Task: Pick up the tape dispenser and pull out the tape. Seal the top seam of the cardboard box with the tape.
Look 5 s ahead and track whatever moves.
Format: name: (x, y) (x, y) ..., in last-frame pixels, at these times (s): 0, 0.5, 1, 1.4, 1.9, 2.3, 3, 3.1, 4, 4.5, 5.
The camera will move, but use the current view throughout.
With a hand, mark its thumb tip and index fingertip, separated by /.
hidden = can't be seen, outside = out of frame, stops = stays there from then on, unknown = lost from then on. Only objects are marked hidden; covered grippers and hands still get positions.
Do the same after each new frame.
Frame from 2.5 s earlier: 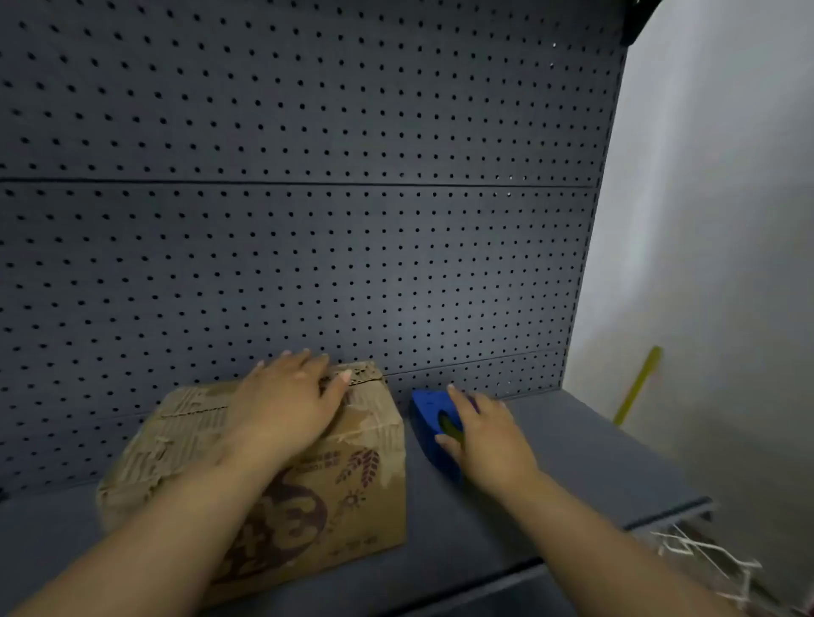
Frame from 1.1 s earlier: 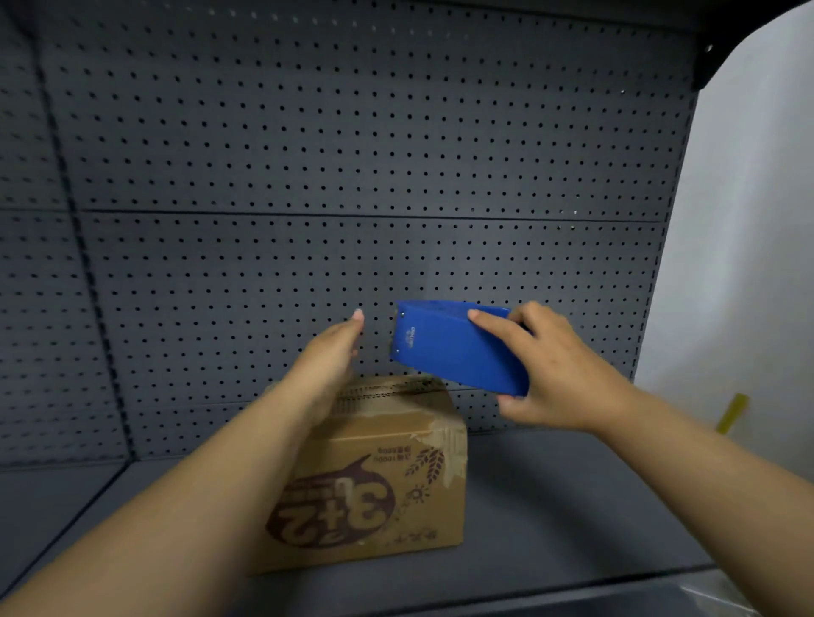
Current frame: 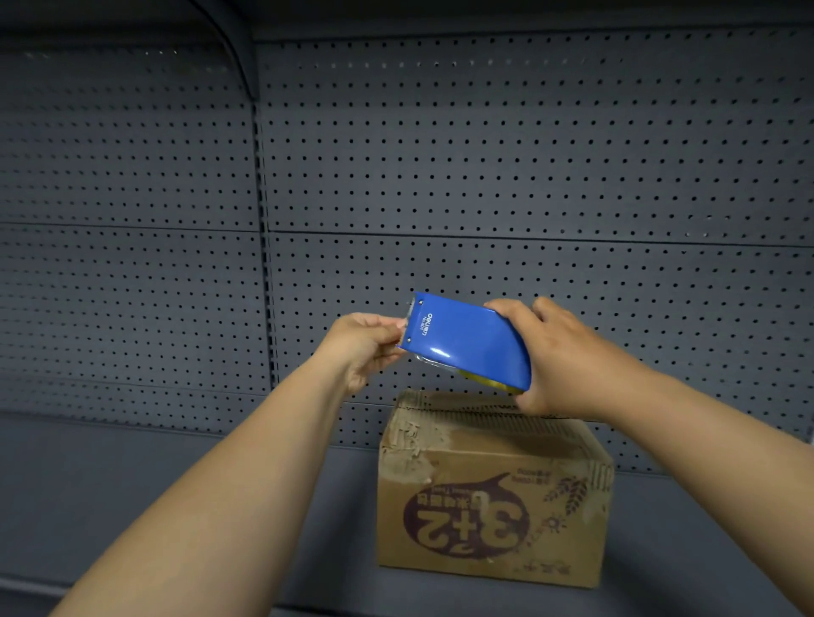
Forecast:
blue tape dispenser with yellowish roll: (471, 343) (522, 340) (529, 364) (524, 380) (528, 378) (528, 380) (597, 382) (631, 394) (648, 408) (649, 423) (720, 437)
left hand: (403, 327)/(411, 328) (359, 318)/(361, 318) (383, 390)/(380, 401) (381, 416)/(377, 421) (434, 370)/(426, 354) (441, 403)/(432, 384) (443, 403)/(440, 385) (445, 404)/(438, 386) (543, 407)/(535, 389) (538, 412)/(531, 395) (539, 413)/(532, 395)
right hand: (509, 389)/(483, 303) (553, 397)/(530, 308) (566, 400)/(519, 327) (560, 417)/(514, 343) (553, 406)/(506, 334) (542, 404)/(497, 351) (628, 404)/(579, 342) (664, 419)/(613, 349) (675, 415)/(613, 367) (678, 448)/(628, 377) (753, 468)/(696, 388)

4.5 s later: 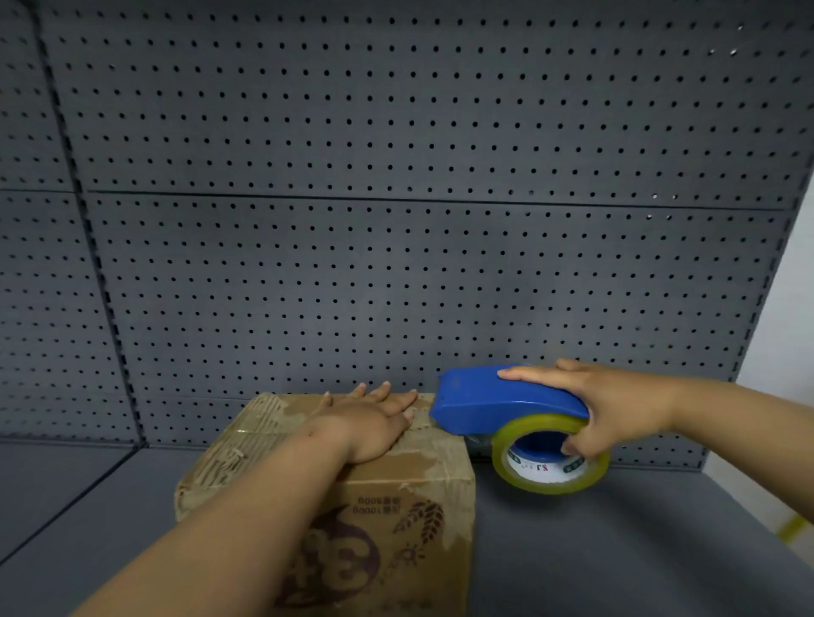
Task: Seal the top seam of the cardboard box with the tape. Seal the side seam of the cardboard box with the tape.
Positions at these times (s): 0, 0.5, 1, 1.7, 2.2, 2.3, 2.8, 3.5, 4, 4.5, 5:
blue tape dispenser with yellowish roll: (521, 422) (598, 437) (580, 429) (573, 433) (568, 397) (555, 361) (421, 284) (224, 269) (118, 294) outside outside
left hand: (411, 407)/(415, 385) (412, 409)/(415, 385) (412, 410)/(416, 387) (412, 412)/(419, 387) (412, 407)/(418, 382) (410, 395)/(411, 375) (320, 261)/(358, 290) (203, 198)/(231, 243) (196, 244)/(185, 247) (156, 302)/(126, 301) (170, 279)/(158, 306)
right hand: (555, 449)/(499, 368) (632, 472)/(576, 379) (611, 450)/(525, 405) (590, 436)/(506, 412) (570, 433)/(526, 376) (556, 400)/(523, 335) (451, 341)/(419, 252) (229, 321)/(224, 219) (104, 357)/(148, 196) outside outside

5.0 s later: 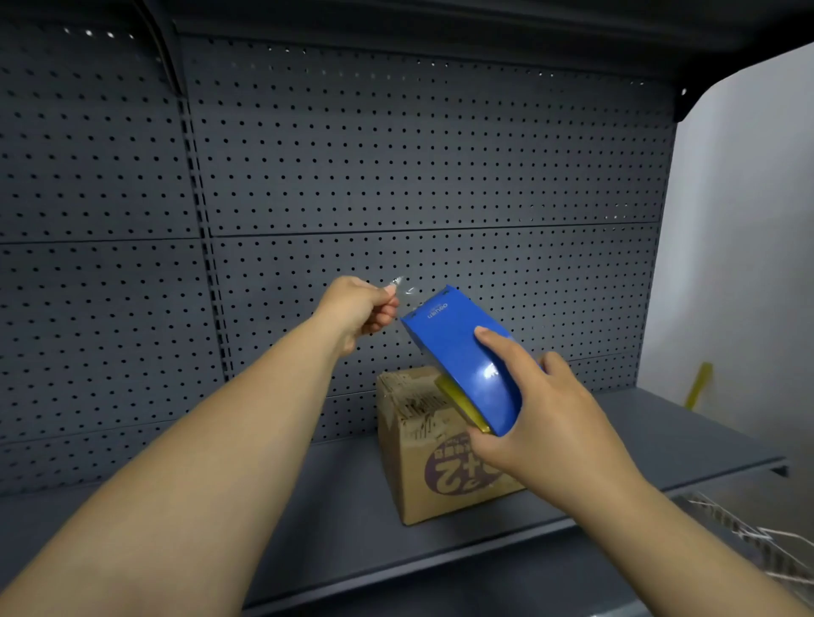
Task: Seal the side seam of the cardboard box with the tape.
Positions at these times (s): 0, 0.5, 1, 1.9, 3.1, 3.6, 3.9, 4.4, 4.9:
blue tape dispenser with yellowish roll: (467, 363) (436, 380) (393, 391) (387, 403) (436, 502) (438, 496) (446, 507) (437, 503) (453, 508)
left hand: (393, 288)/(397, 304) (376, 299)/(375, 312) (383, 353)/(379, 363) (387, 379)/(405, 371) (397, 370)/(404, 369) (427, 393)/(423, 384) stops
right hand: (465, 427)/(474, 318) (423, 441)/(442, 331) (369, 429)/(399, 343) (354, 438)/(396, 354) (406, 540)/(436, 439) (422, 557)/(435, 459) (428, 576)/(438, 469) (408, 533)/(416, 453) (405, 485)/(399, 455)

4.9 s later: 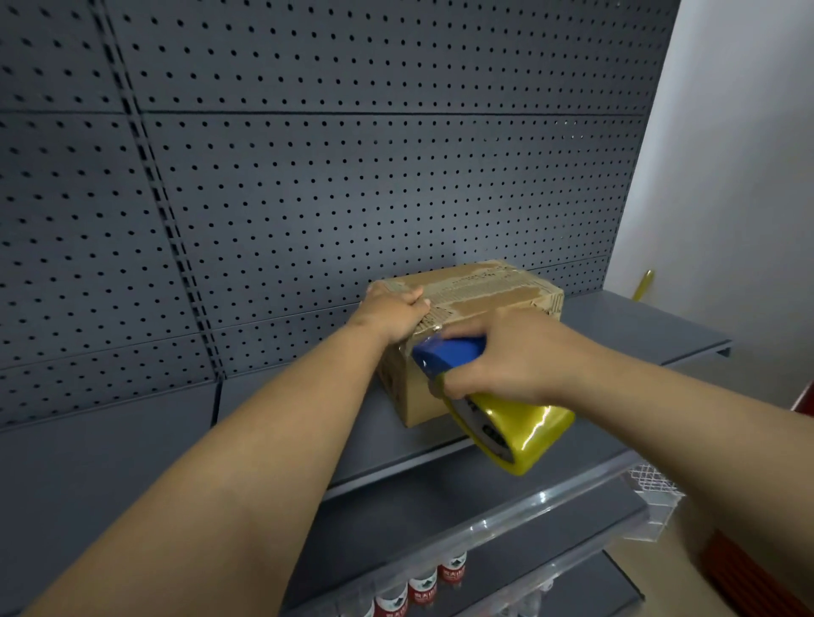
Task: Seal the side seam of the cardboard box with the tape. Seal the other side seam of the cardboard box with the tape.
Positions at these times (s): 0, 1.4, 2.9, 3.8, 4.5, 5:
blue tape dispenser with yellowish roll: (486, 397) (576, 262) (548, 205) (606, 237) (586, 258) (597, 268)
left hand: (426, 300)/(416, 287) (458, 289)/(413, 270) (514, 178)/(512, 182) (509, 206)/(496, 208) (475, 266)/(469, 278) (520, 248)/(507, 257)
right hand: (436, 379)/(421, 352) (564, 303)/(577, 216) (526, 255)/(562, 174) (587, 249)/(605, 195) (565, 260)/(579, 225) (578, 267)/(589, 231)

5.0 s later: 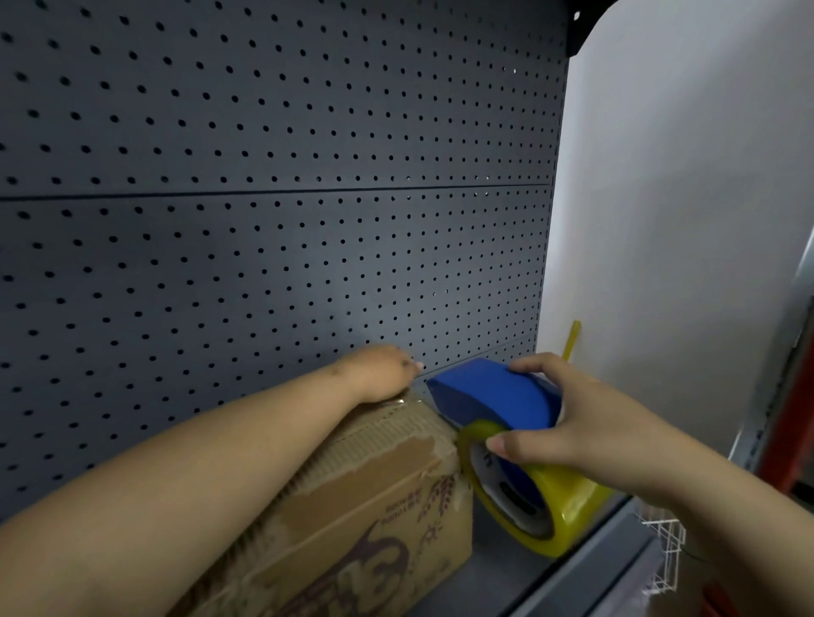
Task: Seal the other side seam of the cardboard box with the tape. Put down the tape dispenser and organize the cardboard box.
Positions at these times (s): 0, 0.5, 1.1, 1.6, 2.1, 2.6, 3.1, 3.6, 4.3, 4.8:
blue tape dispenser with yellowish roll: (514, 435) (524, 478) (588, 560) (557, 548) (594, 525) (605, 503) (539, 427) (479, 403) (544, 443) (544, 443)
printed brown cardboard box: (350, 524) (350, 524) (350, 524) (350, 524) (350, 524) (350, 524) (350, 524) (350, 524) (332, 527) (336, 521)
left hand: (419, 360)/(407, 366) (414, 382)/(399, 394) (407, 381)/(395, 385) (436, 387)/(398, 381) (429, 419)/(405, 390) (429, 420)/(405, 389) (430, 414)/(407, 383) (418, 385)/(404, 407) (134, 522)/(204, 496) (74, 541)/(164, 492)
right hand: (484, 443)/(497, 362) (503, 539)/(525, 403) outside/(602, 497) outside/(537, 479) (632, 603)/(547, 469) (594, 546)/(515, 458) (540, 471)/(518, 390) (480, 452)/(466, 398) (438, 393)/(402, 424) (444, 380)/(412, 414)

